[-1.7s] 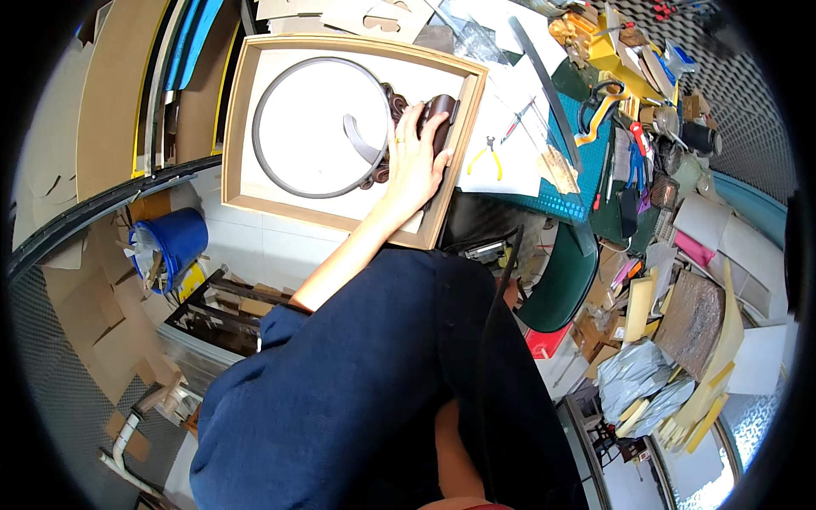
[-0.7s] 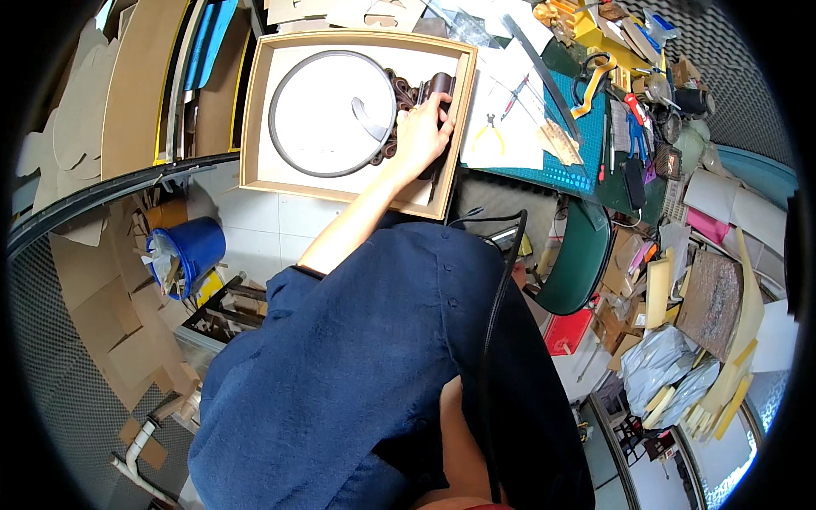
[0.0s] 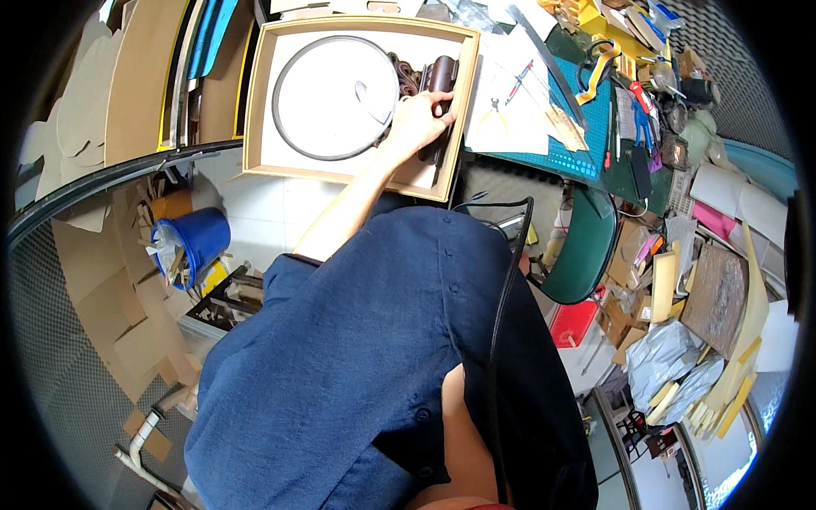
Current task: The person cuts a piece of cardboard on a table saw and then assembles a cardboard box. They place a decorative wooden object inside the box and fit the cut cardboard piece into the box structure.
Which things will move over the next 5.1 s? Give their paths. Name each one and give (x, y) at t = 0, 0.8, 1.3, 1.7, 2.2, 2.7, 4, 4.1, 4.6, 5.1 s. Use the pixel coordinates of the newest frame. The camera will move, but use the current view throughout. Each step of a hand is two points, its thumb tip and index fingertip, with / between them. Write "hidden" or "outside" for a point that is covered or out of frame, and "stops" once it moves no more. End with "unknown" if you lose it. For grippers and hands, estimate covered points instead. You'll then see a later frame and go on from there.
long brown cardboard strip: hidden hidden hidden hidden hidden hidden (61, 127) (42, 148) (29, 213) (142, 276)
cigarette in a brown holder: hidden hidden (587, 158) (550, 23) outside hidden (427, 503) stops
left hand: (454, 116)/(449, 96) (451, 113)/(440, 100) (436, 121)/(432, 112) (362, 219)/(362, 212) (326, 305)/(325, 299) (299, 293)/(297, 288) (64, 139)/(61, 139) (45, 163)/(43, 165) unknown
right hand: (507, 249)/(513, 254) (506, 246)/(514, 250) (568, 160)/(570, 159) (517, 59)/(513, 50) outside outside (231, 221)/(236, 217) (228, 222)/(233, 218) (215, 222)/(219, 216) (234, 360)/(235, 288)

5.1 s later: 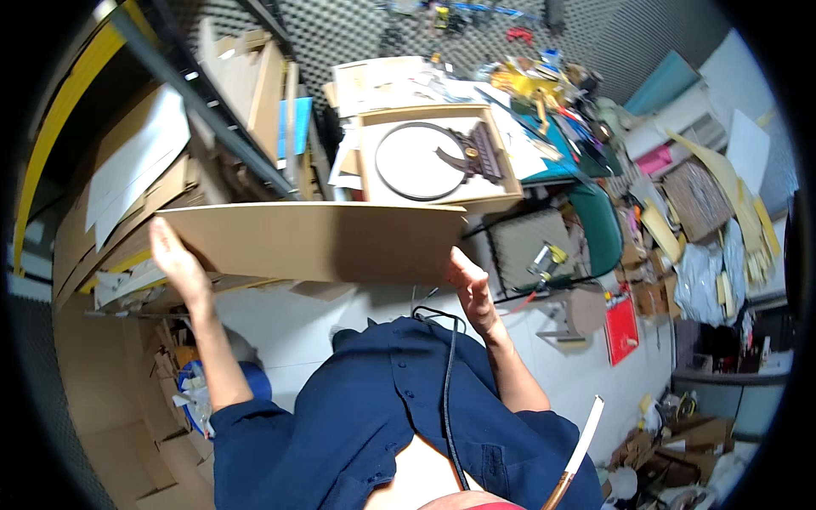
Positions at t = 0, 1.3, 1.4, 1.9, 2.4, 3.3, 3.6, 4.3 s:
long brown cardboard strip: (312, 242) (546, 110) (544, 109) (539, 101) (533, 95) (525, 88) (524, 86) (517, 97)
left hand: (158, 218)/(175, 215) (498, 153)/(482, 132) stops
right hand: (480, 280)/(436, 247) (578, 95)/(582, 99) (576, 92)/(580, 97) (566, 78)/(572, 82) (556, 73)/(562, 77) (540, 77)/(544, 80) (536, 73)/(540, 77) (527, 84)/(531, 86)

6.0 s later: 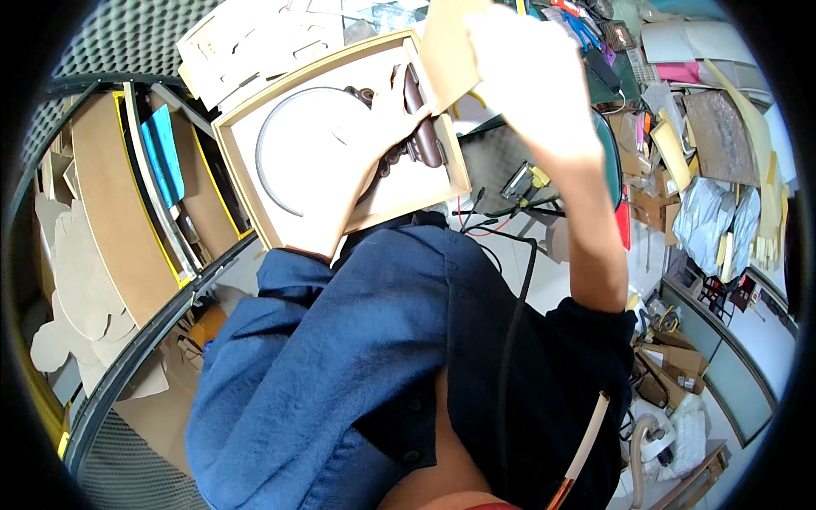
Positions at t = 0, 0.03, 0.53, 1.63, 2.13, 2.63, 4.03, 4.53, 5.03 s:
long brown cardboard strip: (450, 51) (468, 52) (574, 37) (460, 37) stops
thick rectangular cardboard insert panel: (436, 115) (436, 115) (436, 115) (436, 115) (439, 111) (442, 113) (444, 116) (447, 123) (460, 157)
left hand: (442, 108)/(412, 64) (444, 108)/(415, 63) (436, 107)/(410, 62) (421, 58)/(404, 52) (415, 54)/(398, 53) (408, 38)/(396, 50) (419, 39)/(401, 42) (438, 71)/(415, 54) (445, 104)/(426, 96)
right hand: (526, 42)/(519, 14) (544, 35)/(537, 7) (588, 81)/(572, 71) (475, 158)/(469, 150) (462, 178)/(462, 160) (461, 178)/(461, 160) (462, 178)/(462, 161) (463, 175)/(463, 158) (460, 171)/(459, 154)

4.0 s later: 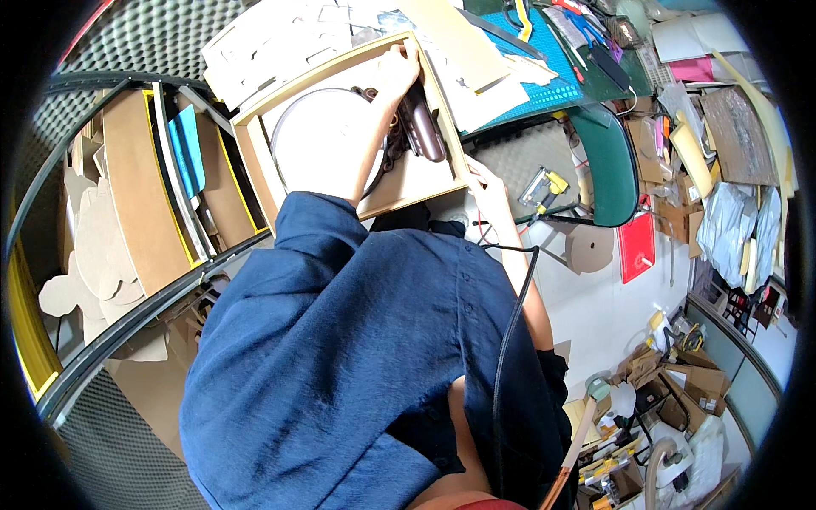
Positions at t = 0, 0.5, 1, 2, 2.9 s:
thick rectangular cardboard insert panel: (440, 112) (441, 119) (456, 152) (426, 278) (302, 425)
left hand: (417, 44)/(403, 49) (437, 72)/(415, 58) (445, 103)/(427, 97) (364, 195)/(356, 184) (301, 369)/(290, 356)
right hand: (465, 175)/(465, 158) (465, 172)/(466, 156) (462, 168)/(462, 152) (484, 222)/(473, 198) (347, 350)/(331, 347)

